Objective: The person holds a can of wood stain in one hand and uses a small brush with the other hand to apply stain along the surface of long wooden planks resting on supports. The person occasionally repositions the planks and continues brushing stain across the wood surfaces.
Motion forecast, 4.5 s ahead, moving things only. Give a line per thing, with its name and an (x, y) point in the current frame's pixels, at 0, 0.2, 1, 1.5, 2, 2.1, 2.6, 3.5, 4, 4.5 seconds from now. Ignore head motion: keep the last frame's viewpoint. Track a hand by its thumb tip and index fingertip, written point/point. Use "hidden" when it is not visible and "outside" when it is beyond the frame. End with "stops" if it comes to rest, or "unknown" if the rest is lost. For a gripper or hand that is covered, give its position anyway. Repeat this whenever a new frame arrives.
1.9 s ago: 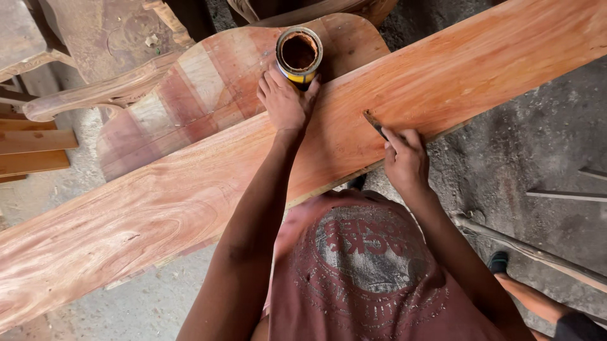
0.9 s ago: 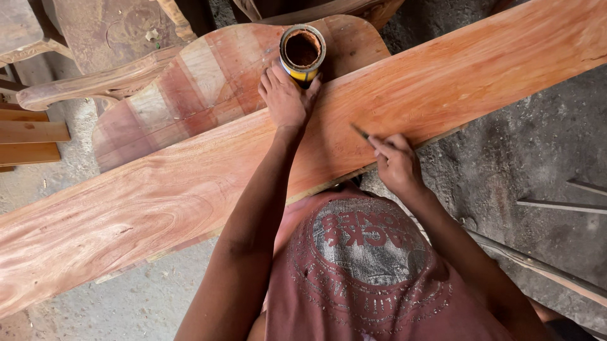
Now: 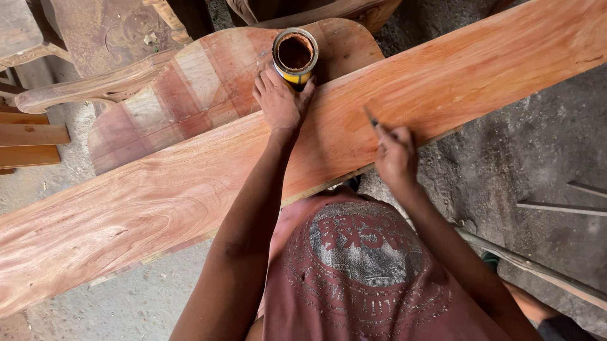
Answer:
small knife-like applicator: (375, 123) (378, 125) (361, 128) (337, 149) (354, 138) (354, 136) (351, 149) (361, 144) (383, 110) (357, 150)
right hand: (378, 141)/(375, 127) (383, 135)/(381, 123) (367, 144)/(360, 130) (355, 157)/(348, 144) (358, 152)/(349, 141) (361, 154)/(353, 142) (357, 164)/(350, 152) (375, 150)/(366, 137) (382, 128)/(376, 115) (378, 153)/(368, 138)

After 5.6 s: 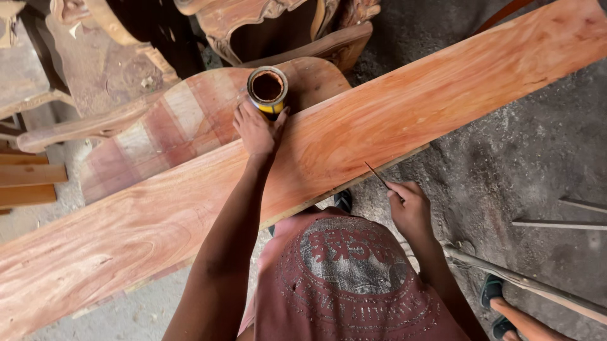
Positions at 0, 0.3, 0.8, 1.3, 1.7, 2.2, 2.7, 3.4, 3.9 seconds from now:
open yellow-labeled stain can: (268, 92) (262, 89) (263, 92) (266, 94) (266, 95) (266, 93) (264, 92) (262, 196) (267, 192)
small knife-like applicator: (381, 179) (398, 179) (385, 151) (377, 156) (385, 148) (365, 163) (397, 145) (365, 180) (280, 185)
left hand: (289, 107)/(244, 89) (285, 107)/(241, 86) (286, 108)/(239, 85) (289, 108)/(241, 89) (289, 110)/(242, 89) (291, 107)/(237, 86) (289, 107)/(238, 85) (274, 207)/(236, 179) (272, 212)/(250, 179)
right hand: (391, 192)/(389, 183) (405, 191)/(404, 181) (394, 164)/(390, 151) (383, 174)/(378, 160) (385, 169)/(382, 154) (388, 172)/(378, 158) (399, 161)/(394, 147) (386, 197)/(376, 181) (290, 200)/(285, 187)

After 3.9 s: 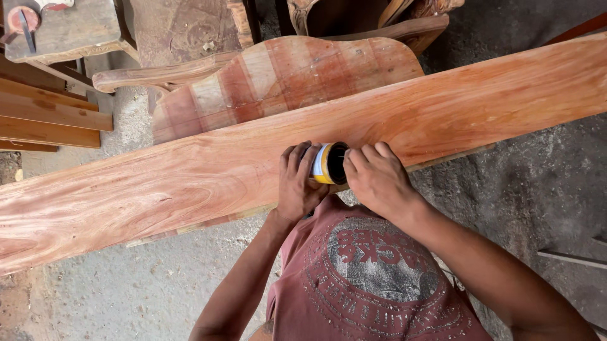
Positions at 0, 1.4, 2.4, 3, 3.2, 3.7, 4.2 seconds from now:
open yellow-labeled stain can: (328, 163) (274, 117) (284, 118) stops
small knife-like applicator: (346, 156) (399, 167) (361, 146) (365, 144) (358, 150) (357, 140) (349, 140)
left hand: (326, 184)/(316, 146) (297, 134)/(261, 109) (308, 134)/(269, 111) stops
right hand: (354, 172)/(351, 160) (409, 181)/(411, 168) (381, 155)/(372, 143) (381, 156)/(374, 143) (379, 158)/(372, 145) (364, 162)/(358, 150) (356, 160)/(349, 148)

